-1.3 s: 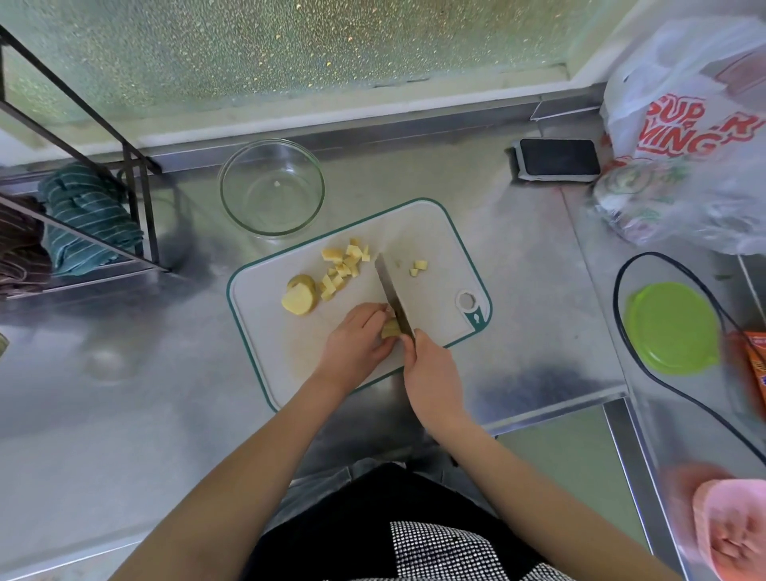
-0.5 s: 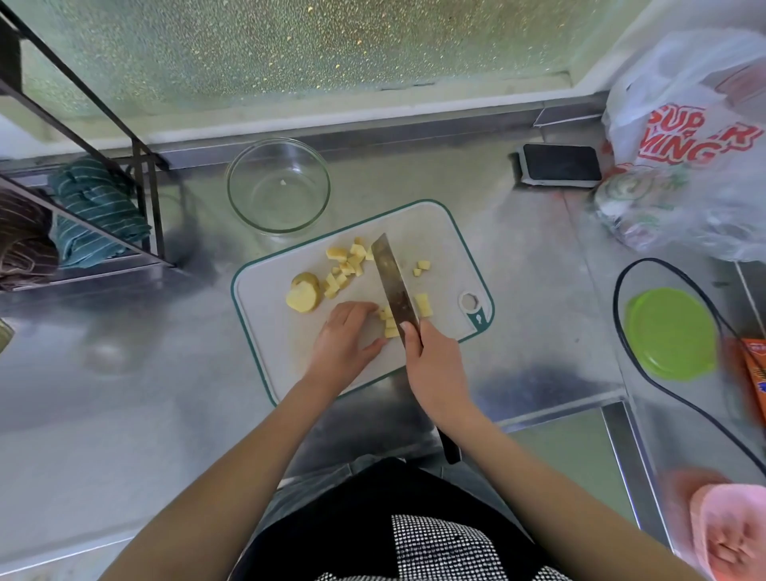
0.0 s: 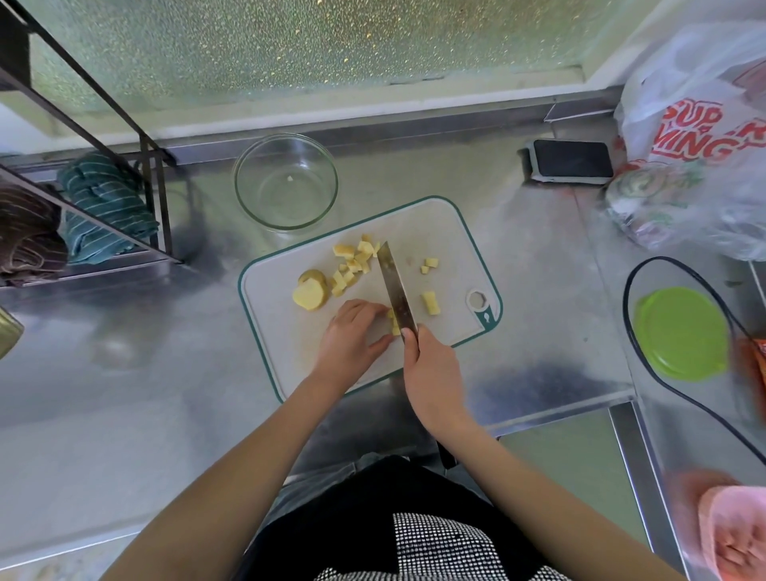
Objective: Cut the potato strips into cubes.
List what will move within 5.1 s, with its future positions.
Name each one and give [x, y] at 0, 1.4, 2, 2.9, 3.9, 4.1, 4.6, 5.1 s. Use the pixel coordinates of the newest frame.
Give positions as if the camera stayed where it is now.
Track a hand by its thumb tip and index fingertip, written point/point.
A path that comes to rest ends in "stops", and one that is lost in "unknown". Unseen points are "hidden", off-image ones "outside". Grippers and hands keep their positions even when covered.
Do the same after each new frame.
cleaver with black handle: [400, 300] [419, 308] [426, 299] [494, 291] [461, 296] [449, 296] [435, 302] [431, 309]
bunch of potato strips: [394, 322] [379, 304] [371, 273] [370, 295] hidden hidden hidden hidden
thick round potato slice: [309, 295] [309, 295] [309, 295] [309, 295] hidden hidden [338, 326] [351, 341]
left hand: [390, 335]/[383, 312] [371, 271]/[367, 266] [369, 263]/[385, 263] [452, 306]/[441, 262] [354, 285]/[345, 254] [322, 312]/[315, 279] [356, 332]/[341, 305] [322, 302]/[311, 280]
right hand: [406, 328]/[408, 348] [416, 306]/[414, 327] [429, 292]/[424, 315] [494, 296]/[497, 325] [462, 304]/[471, 333] [452, 301]/[463, 330] [440, 304]/[449, 333] [436, 313]/[447, 343]

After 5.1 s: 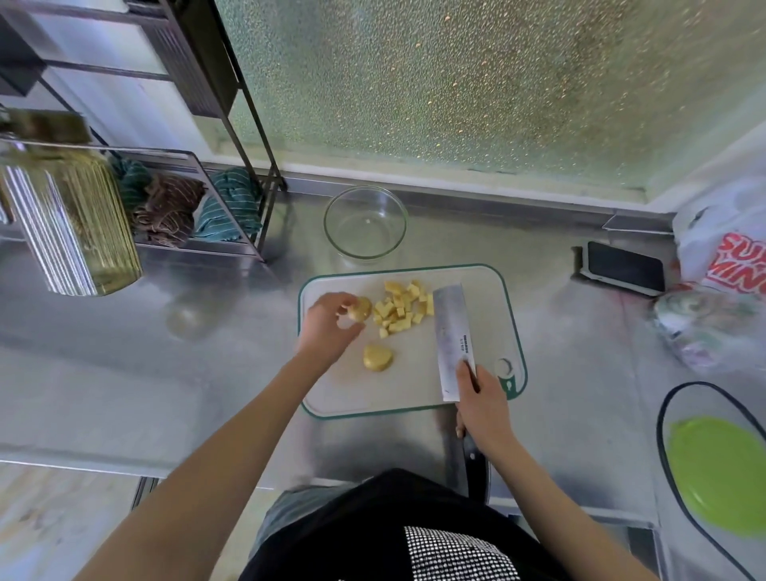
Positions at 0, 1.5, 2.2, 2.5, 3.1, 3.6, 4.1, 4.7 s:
cleaver with black handle: [456, 357] [453, 352] [441, 351] [445, 350] [441, 352] [443, 355] [458, 357] [480, 376]
thick round potato slice: [377, 357] [377, 357] [377, 357] [377, 357] [377, 357] [377, 357] [388, 365] [417, 376]
rounded potato end slice: [359, 309] [359, 331] [355, 331] [362, 330] [362, 359] hidden hidden [417, 368]
left hand: [362, 324]/[359, 303] [356, 340]/[355, 320] [351, 341]/[355, 302] [351, 348]/[360, 322] [351, 376]/[355, 350] [353, 379]/[382, 344] [381, 367]/[393, 351] [411, 381]/[421, 354]
right hand: [460, 362]/[463, 392] [457, 357]/[464, 387] [446, 360]/[445, 385] [449, 357]/[449, 384] [446, 359]/[445, 386] [448, 362]/[452, 391] [460, 364]/[463, 392] [483, 381]/[484, 412]

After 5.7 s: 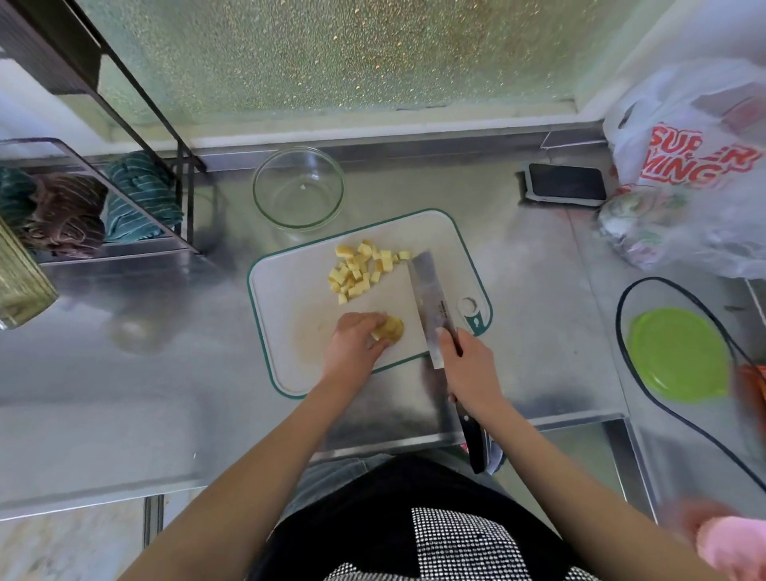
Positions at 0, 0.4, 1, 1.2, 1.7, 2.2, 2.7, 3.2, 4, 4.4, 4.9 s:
cleaver with black handle: [436, 321] [438, 319] [446, 307] [444, 303] [431, 306] [422, 307] [442, 293] [434, 294] [427, 302] [436, 318] [441, 306]
thick round potato slice: [391, 332] [407, 327] [426, 322] [428, 321] [427, 318] [434, 317] [430, 320] [427, 321] [429, 316] [421, 324] [423, 324]
rounded potato end slice: [388, 326] [403, 322] [422, 318] [424, 317] [423, 317] [427, 316] [423, 317] [423, 318] [425, 316] [418, 323] [421, 322]
left hand: [385, 341]/[380, 317] [404, 335]/[399, 313] [428, 329]/[422, 311] [425, 326]/[420, 319] [419, 326]/[418, 318] [417, 328]/[417, 320] [411, 325]/[413, 315] [414, 326]/[417, 320] [417, 330]/[416, 325] [423, 335]/[416, 311] [423, 332]/[415, 312]
right hand: [440, 328]/[441, 353] [444, 328]/[442, 349] [453, 322]/[449, 343] [450, 321]/[447, 341] [438, 328]/[440, 345] [444, 334]/[442, 327] [448, 318]/[448, 337] [442, 320]/[439, 338] [438, 324]/[440, 337] [443, 329]/[444, 351] [447, 328]/[444, 348]

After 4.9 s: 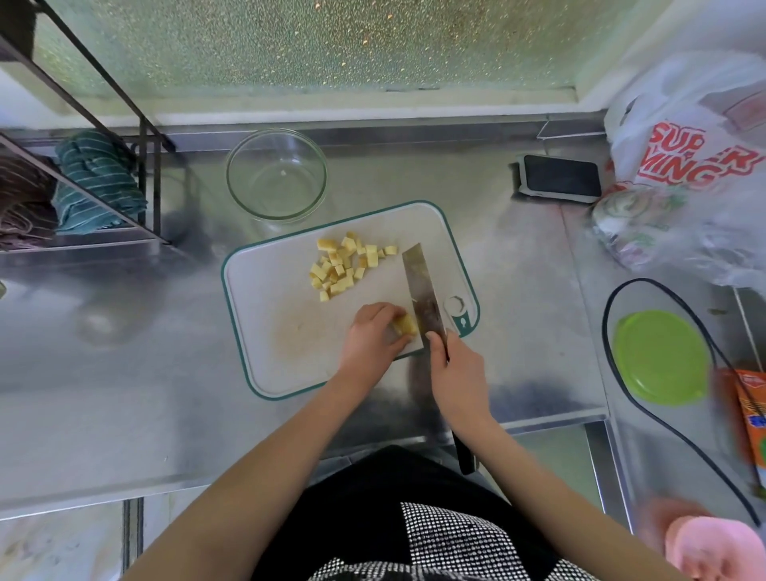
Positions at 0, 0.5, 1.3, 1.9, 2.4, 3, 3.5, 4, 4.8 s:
cleaver with black handle: [427, 308] [409, 306] [401, 310] [419, 307] [471, 319] [440, 305] [417, 296] [419, 292] [426, 320]
thick round potato slice: [408, 327] [401, 327] [398, 326] [394, 322] [413, 330] [409, 323] [406, 316] [396, 315] [396, 315]
small potato sliver: hidden hidden hidden hidden hidden hidden hidden [429, 296] [402, 297]
left hand: [407, 333]/[400, 311] [383, 348]/[390, 331] [377, 352]/[394, 324] [381, 300]/[381, 294] [421, 335]/[445, 307] [413, 320]/[412, 315] [412, 321]/[394, 284] [385, 306]/[384, 275] [423, 312]/[419, 291]
right hand: [433, 331]/[428, 351] [418, 331]/[416, 348] [410, 336]/[411, 356] [424, 320]/[423, 342] [478, 335]/[487, 360] [445, 318]/[454, 344] [419, 331]/[412, 341] [426, 324]/[429, 334] [432, 332]/[449, 330]

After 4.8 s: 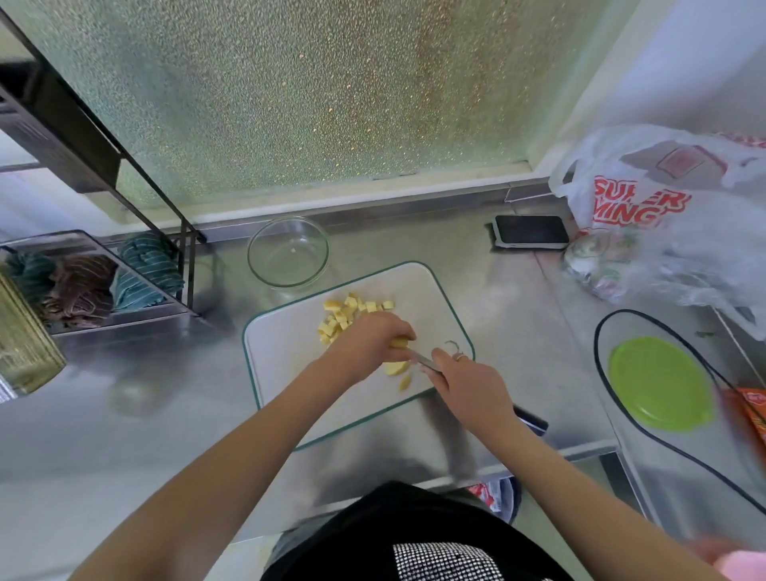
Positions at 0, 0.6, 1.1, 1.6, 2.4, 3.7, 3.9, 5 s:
cleaver with black handle: [423, 361] [436, 361] [446, 348] [452, 348] [447, 350] [457, 359] [454, 355] [453, 348]
potato wedge: hidden hidden hidden [395, 379] [406, 375] [403, 341] [397, 331] [395, 319]
small potato sliver: [400, 343] [406, 332] [412, 323] stops
left hand: [417, 351]/[413, 334] [427, 331]/[413, 331] [406, 364]/[409, 358] [397, 386]/[390, 336] [408, 385]/[399, 344] [390, 340]/[401, 333] [384, 349]/[391, 328] [386, 334]/[385, 318]
right hand: [429, 371]/[444, 368] [439, 365]/[452, 381] [453, 362]/[454, 383] [460, 359]/[462, 382] [454, 362]/[459, 384] [466, 371]/[468, 394] [461, 368]/[467, 393] [461, 360]/[464, 383]

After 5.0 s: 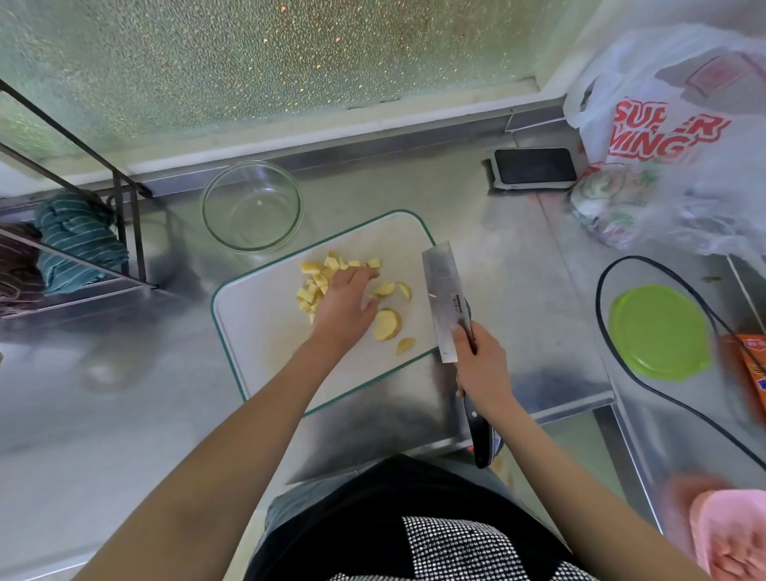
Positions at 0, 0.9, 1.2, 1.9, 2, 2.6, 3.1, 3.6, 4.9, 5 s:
cleaver with black handle: [449, 314] [453, 318] [448, 309] [450, 312] [447, 311] [441, 325] [408, 324] [403, 328] [403, 316] [402, 316]
thick round potato slice: [387, 325] [387, 325] [387, 325] [387, 325] [387, 325] [397, 331] [400, 343] [404, 346] [397, 336] [397, 336]
left hand: [373, 299]/[372, 280] [387, 286]/[393, 283] [405, 354]/[401, 335] [375, 280]/[374, 285] [370, 285]/[370, 283] [395, 345]/[392, 320] [398, 360]/[398, 351] [396, 354]/[401, 343] [359, 257]/[362, 247] [354, 281]/[360, 258]
right hand: [457, 326]/[461, 351] [461, 331]/[465, 358] [454, 320]/[459, 349] [455, 327]/[459, 352] [454, 326]/[458, 352] [447, 337]/[450, 364] [420, 355]/[422, 362] [414, 359]/[419, 356] [414, 347]/[415, 350] [414, 346]/[416, 352]

